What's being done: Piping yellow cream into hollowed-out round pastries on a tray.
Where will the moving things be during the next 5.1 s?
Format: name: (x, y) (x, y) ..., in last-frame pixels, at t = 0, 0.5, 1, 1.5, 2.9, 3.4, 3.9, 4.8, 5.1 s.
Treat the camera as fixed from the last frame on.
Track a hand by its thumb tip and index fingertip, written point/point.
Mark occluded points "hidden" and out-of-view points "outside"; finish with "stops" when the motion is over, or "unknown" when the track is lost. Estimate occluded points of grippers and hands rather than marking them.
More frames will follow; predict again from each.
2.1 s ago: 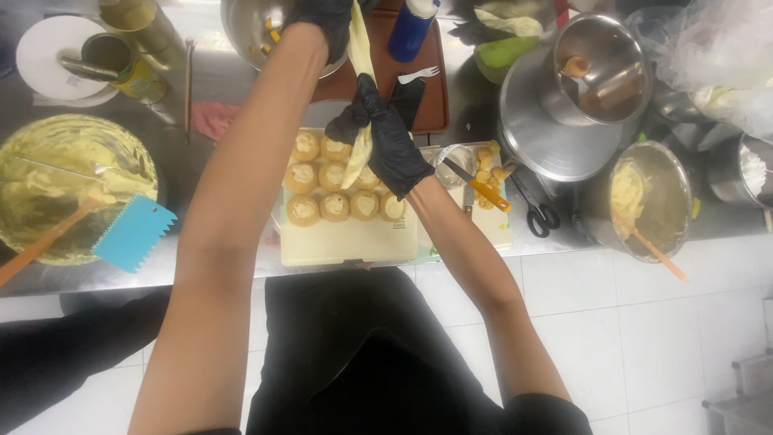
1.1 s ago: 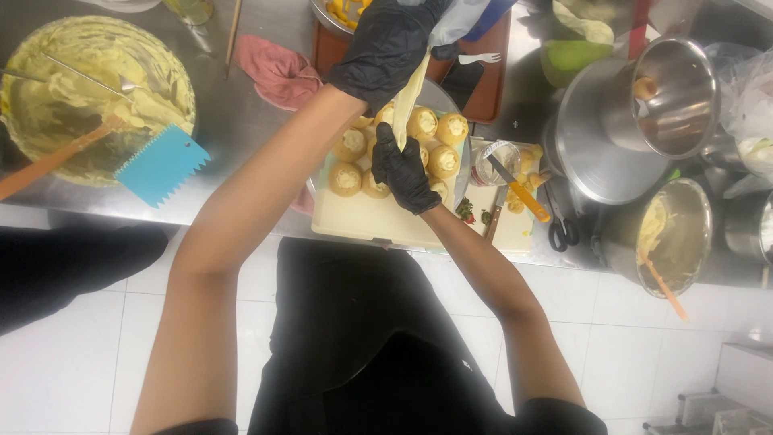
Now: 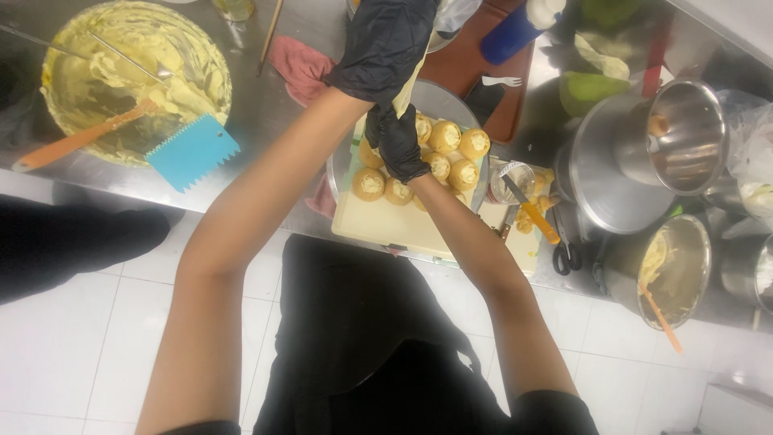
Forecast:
piping bag of yellow cream: (413, 79) (430, 68) (441, 66) (504, 73) (500, 72) (495, 78) (506, 85) (503, 112) (531, 84)
left hand: (427, 9)/(428, 4) (434, 27)/outside (454, 23)/outside (509, 71)/(537, 39) (522, 61)/(509, 49) (510, 75)/(529, 40) (552, 44)/(550, 29) (525, 92)/(528, 71) (540, 71)/(543, 34)
right hand: (382, 97)/(378, 109) (384, 102)/(379, 109) (395, 108)/(387, 117) (426, 128)/(431, 117) (418, 134)/(421, 114) (426, 131)/(428, 111) (446, 122)/(450, 110) (440, 147)/(447, 126) (466, 103)/(473, 82)

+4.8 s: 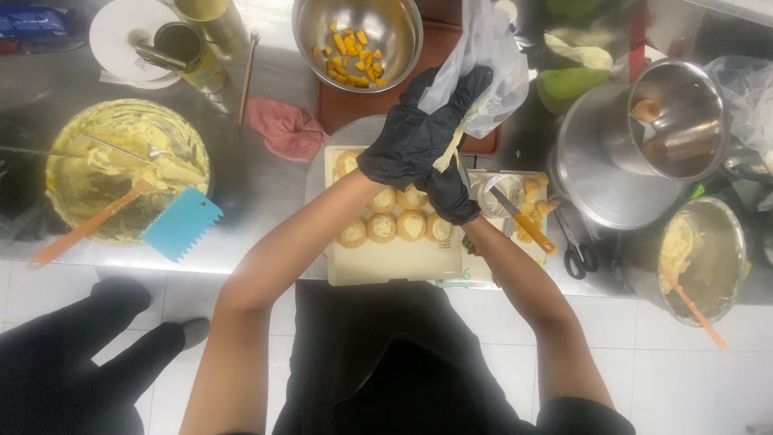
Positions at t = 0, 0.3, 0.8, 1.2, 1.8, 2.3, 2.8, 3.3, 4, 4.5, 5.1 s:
piping bag of yellow cream: (469, 118) (489, 86) (468, 85) (490, 104) (490, 123) (493, 132) (519, 141) (526, 167) (509, 146) (497, 139) (458, 122)
left hand: (472, 99)/(472, 78) (479, 77)/(473, 43) (455, 85)/(443, 48) (483, 96)/(474, 57) (483, 111)/(481, 80) (485, 126)/(489, 99) (489, 151)/(507, 111) (497, 194)/(496, 131) (481, 167)/(471, 111) (466, 160)/(450, 105) (435, 145)/(409, 98)
right hand: (423, 163)/(427, 141) (439, 117)/(443, 95) (424, 121)/(435, 95) (448, 128)/(452, 105) (452, 162)/(449, 140) (449, 180)/(453, 154) (457, 217)/(456, 192) (447, 225)/(454, 201) (430, 221)/(432, 182) (426, 223)/(429, 183) (393, 223)/(389, 180)

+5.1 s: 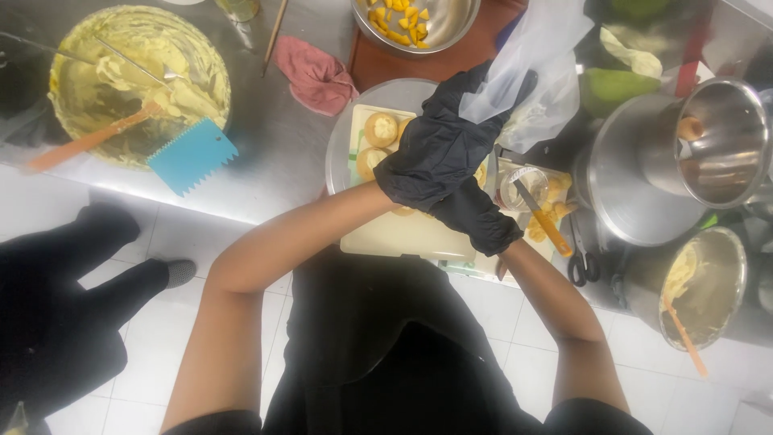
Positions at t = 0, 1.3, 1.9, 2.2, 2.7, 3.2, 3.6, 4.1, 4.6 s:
piping bag of yellow cream: (522, 109) (487, 82) (573, 12) (553, 10) outside outside outside stops
pink cloth: (315, 76) (315, 76) (315, 76) (315, 76) (315, 76) (315, 76) (324, 34) (300, 31) (316, 83)
left hand: (497, 128)/(483, 70) (457, 119)/(469, 44) (450, 38)/outside (276, 78)/(282, 41) (262, 182)/(259, 160) (282, 153)/(278, 131) (310, 30)/(302, 17) (306, 53)/(270, 21) (283, 237)/(271, 215)
right hand: (418, 200)/(424, 155) (397, 194)/(394, 158) (606, 15)/(590, 20) outside/(565, 3) outside outside (407, 5)/(393, 1) (308, 15)/outside (488, 126)/(473, 96)

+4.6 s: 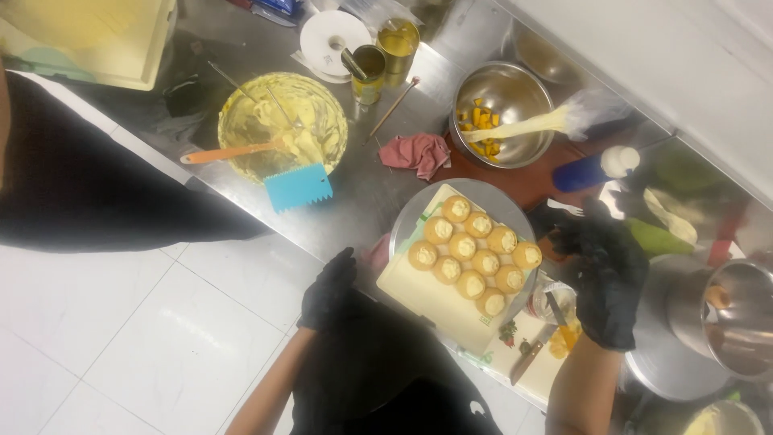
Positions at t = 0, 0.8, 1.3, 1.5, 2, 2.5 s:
cream-colored tray of round pastries: (460, 268) (460, 268) (456, 283) (455, 280) (460, 280) (450, 279)
left hand: (351, 275)/(348, 252) (376, 274)/(385, 241) (388, 294)/(384, 266) (391, 298)/(388, 286) (393, 304)/(391, 288) (389, 306)/(393, 282)
right hand: (579, 243)/(572, 216) (631, 371)/(654, 334) (503, 384)/(497, 379) (482, 371)/(477, 363) (498, 370)/(493, 360) (482, 366)/(482, 372)

